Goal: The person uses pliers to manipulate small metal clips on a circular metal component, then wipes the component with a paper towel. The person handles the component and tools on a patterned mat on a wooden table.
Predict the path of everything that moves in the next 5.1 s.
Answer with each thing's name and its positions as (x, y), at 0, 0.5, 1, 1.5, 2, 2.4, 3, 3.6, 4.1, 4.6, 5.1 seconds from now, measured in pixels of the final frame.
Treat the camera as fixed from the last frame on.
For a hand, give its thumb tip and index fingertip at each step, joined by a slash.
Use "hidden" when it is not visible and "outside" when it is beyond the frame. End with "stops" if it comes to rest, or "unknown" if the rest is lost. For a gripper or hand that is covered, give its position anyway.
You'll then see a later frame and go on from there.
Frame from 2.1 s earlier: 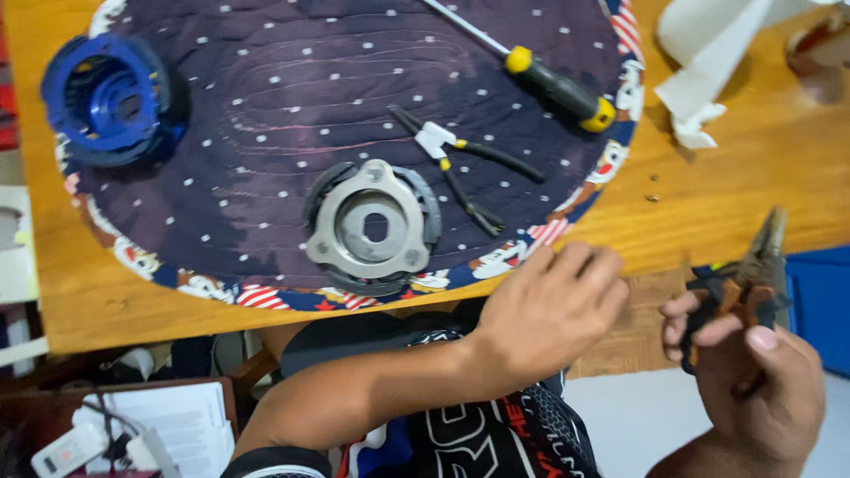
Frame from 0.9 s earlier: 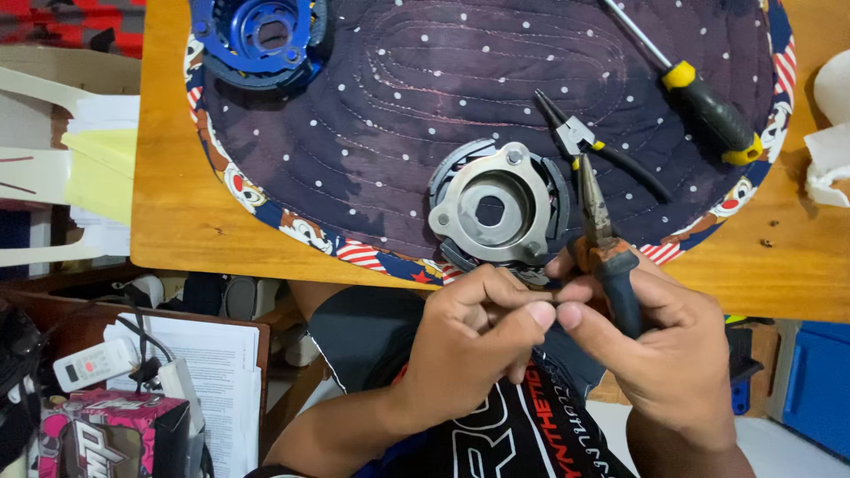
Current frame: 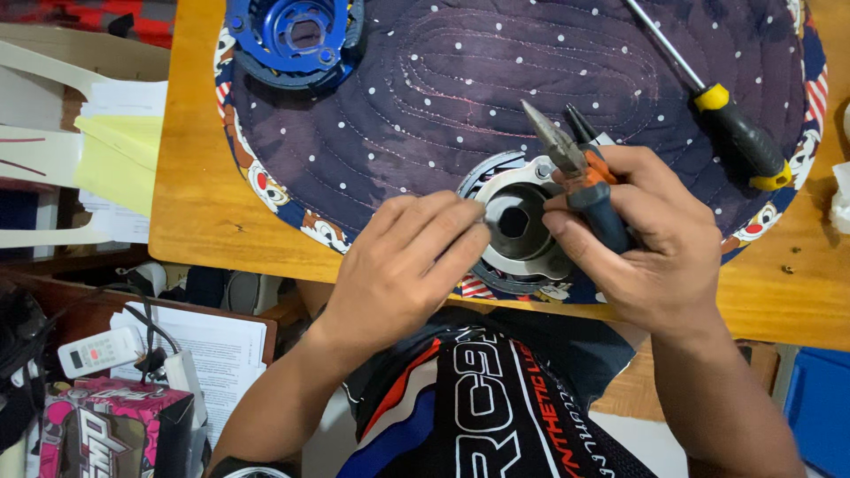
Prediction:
orange and black needle-nose pliers: (584, 179) (599, 207) (600, 241) (633, 177) (680, 231) (630, 279) (588, 323) (537, 323) (538, 313) stops
left hand: (463, 257)/(481, 225) (442, 275)/(469, 231) (459, 249)/(481, 187) (496, 303)/(505, 243) (492, 306)/(509, 271) (495, 298)/(507, 248) (490, 284)/(494, 204) (494, 293)/(493, 190) (494, 283)/(491, 196) (494, 286)/(493, 200) (495, 289)/(495, 241)
right hand: (550, 223)/(561, 197) (574, 250)/(571, 234) (567, 266)/(585, 246) (602, 211)/(625, 196) (641, 264)/(650, 255) (676, 309)/(640, 339) (645, 353)/(636, 382) (597, 349)/(543, 364) (594, 335)/(571, 366) (602, 331)/(565, 361) (607, 332)/(558, 365)

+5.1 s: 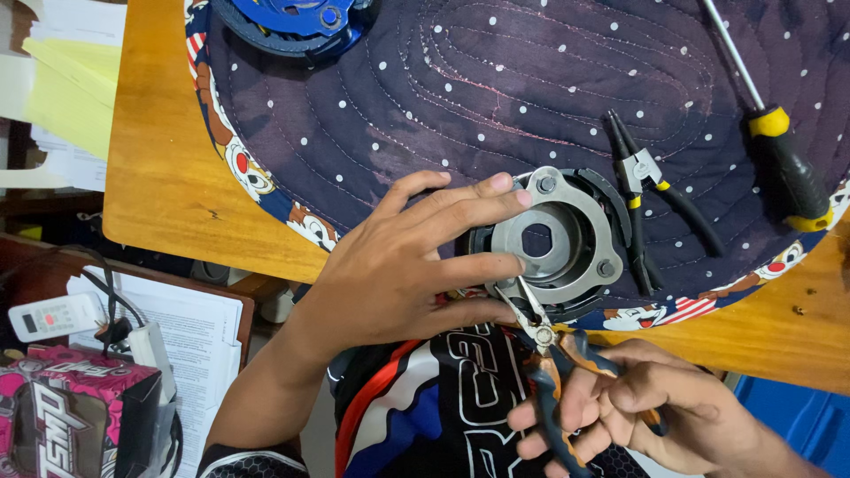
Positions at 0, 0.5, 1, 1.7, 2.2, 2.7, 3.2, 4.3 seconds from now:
orange and black needle-nose pliers: (554, 355) (555, 353) (556, 351) (556, 353) (558, 354) (703, 331) outside outside
silver and pink clutch assembly: (546, 240) (544, 240) (539, 240) (538, 243) (539, 244) (558, 248) (558, 232) (562, 301)
left hand: (508, 330)/(514, 276) (506, 327)/(502, 272) (507, 319)/(508, 232) (509, 321)/(505, 231) (507, 323)/(506, 229) (514, 321)/(523, 249) (550, 327)/(560, 268) (518, 328)/(567, 277)
right hand: (629, 389)/(568, 418) (630, 385)/(581, 421) (624, 384)/(593, 422) (625, 392)/(618, 426) (622, 388)/(616, 422) (736, 389)/(684, 381) outside (579, 319)/(613, 265)

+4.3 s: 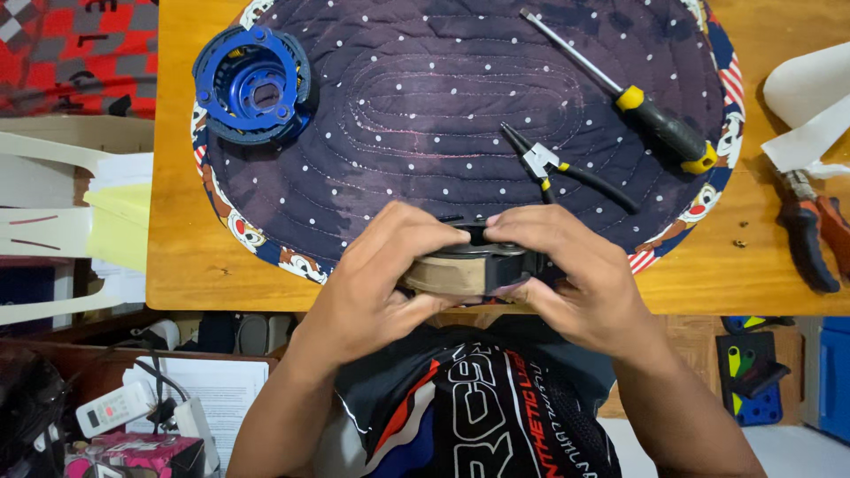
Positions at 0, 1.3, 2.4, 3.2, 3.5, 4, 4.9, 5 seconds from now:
silver and pink clutch assembly: (471, 266) (431, 272) (441, 283) (411, 290) (406, 293) (422, 289) (428, 281) (429, 278)
left hand: (449, 298)/(455, 240) (423, 313)/(404, 263) (425, 315)/(411, 258) (408, 334)/(385, 291) (405, 339)/(377, 294) (408, 331)/(382, 284) (419, 319)/(387, 270) (417, 310)/(385, 259)
right hand: (500, 282)/(497, 228) (460, 285)/(463, 248) (470, 305)/(456, 248) (441, 308)/(437, 271) (433, 319)/(432, 277) (447, 314)/(446, 251) (459, 290)/(452, 251) (461, 286)/(453, 239)

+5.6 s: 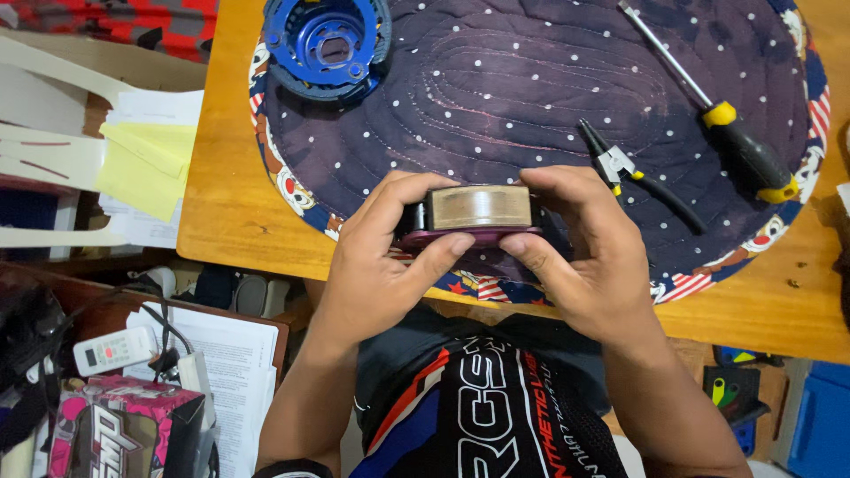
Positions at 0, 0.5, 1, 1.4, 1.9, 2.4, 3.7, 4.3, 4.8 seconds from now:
silver and pink clutch assembly: (478, 220) (442, 230) (460, 226) stops
white paper towel sheet: hidden hidden hidden hidden hidden hidden hidden (775, 384) (719, 379)
left hand: (465, 241)/(448, 186) (426, 255)/(417, 189) (440, 277)/(404, 185) (460, 268)/(417, 190) (457, 268)/(426, 193) (458, 269)/(420, 193) outside outside/(824, 347) (745, 351)/(745, 354)
right hand: (506, 241)/(527, 175) outside outside outside outside outside outside outside outside

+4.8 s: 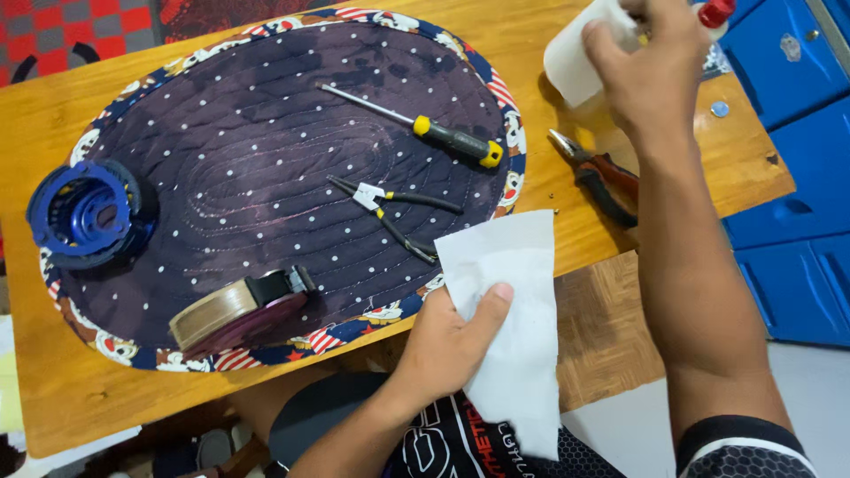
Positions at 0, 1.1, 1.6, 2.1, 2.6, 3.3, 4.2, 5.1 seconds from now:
white paper towel roll: (588, 53) (568, 50) (582, 52) stops
white paper towel sheet: (507, 325) (464, 288) (452, 303) (433, 329) (392, 324) (377, 323) (381, 379) (329, 385)
left hand: (504, 295)/(522, 295) (458, 286)/(482, 281) (435, 277)/(462, 271) (381, 338)/(331, 259) (365, 342)/(366, 315) (344, 350)/(348, 332) (311, 395)/(347, 344) (328, 434)/(319, 373)
right hand: (597, 33)/(621, 5) (573, 34)/(584, 9) (529, 356)/(510, 258) (487, 320)/(481, 315) (436, 326)/(406, 276) (438, 288)/(389, 285) (404, 398)/(385, 379) (344, 416)/(334, 403)

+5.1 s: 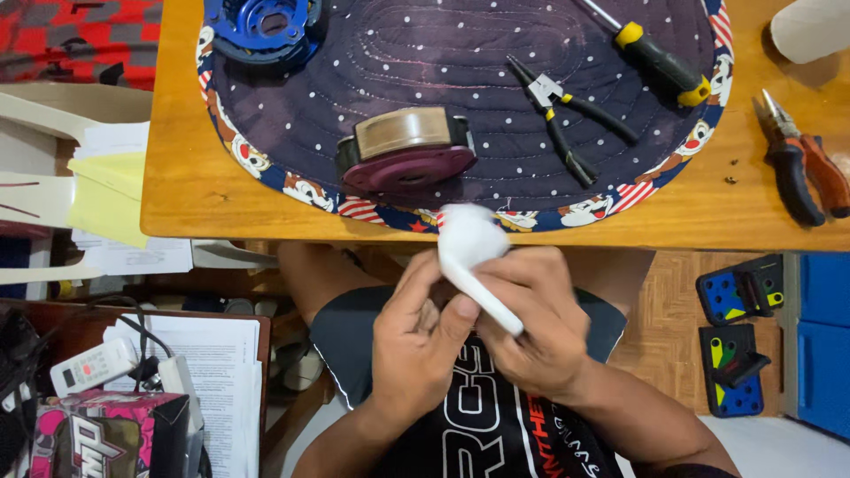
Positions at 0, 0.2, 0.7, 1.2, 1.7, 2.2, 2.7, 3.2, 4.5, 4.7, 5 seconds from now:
silver and pink clutch assembly: (406, 150) (406, 150) (406, 150) (442, 174) (459, 151) (456, 143) (457, 146) (455, 143) (438, 147) (442, 140) (445, 137)
white paper towel sheet: (473, 259) (463, 280) (539, 224) (588, 181) (500, 149) (505, 144) (478, 107) (501, 141) (418, 113) (430, 155) (451, 174)
left hand: (467, 301)/(460, 246) (447, 288)/(459, 272) (401, 204)/(319, 131) (408, 139)/(412, 141) (457, 146)/(414, 114) (475, 191)/(424, 106) (479, 194)/(427, 114) (476, 187)/(424, 110) (465, 216)/(388, 97) (466, 210)/(381, 95) (461, 203)/(384, 96)
right hand: (472, 295)/(477, 276) (466, 306)/(481, 292) (551, 220)/(546, 205) (600, 179)/(614, 154) (508, 169)/(506, 136) (511, 176)/(504, 140) (502, 142)/(479, 97) (518, 166)/(500, 133) (438, 205)/(416, 117) (450, 212)/(430, 157) (482, 224)/(441, 174)

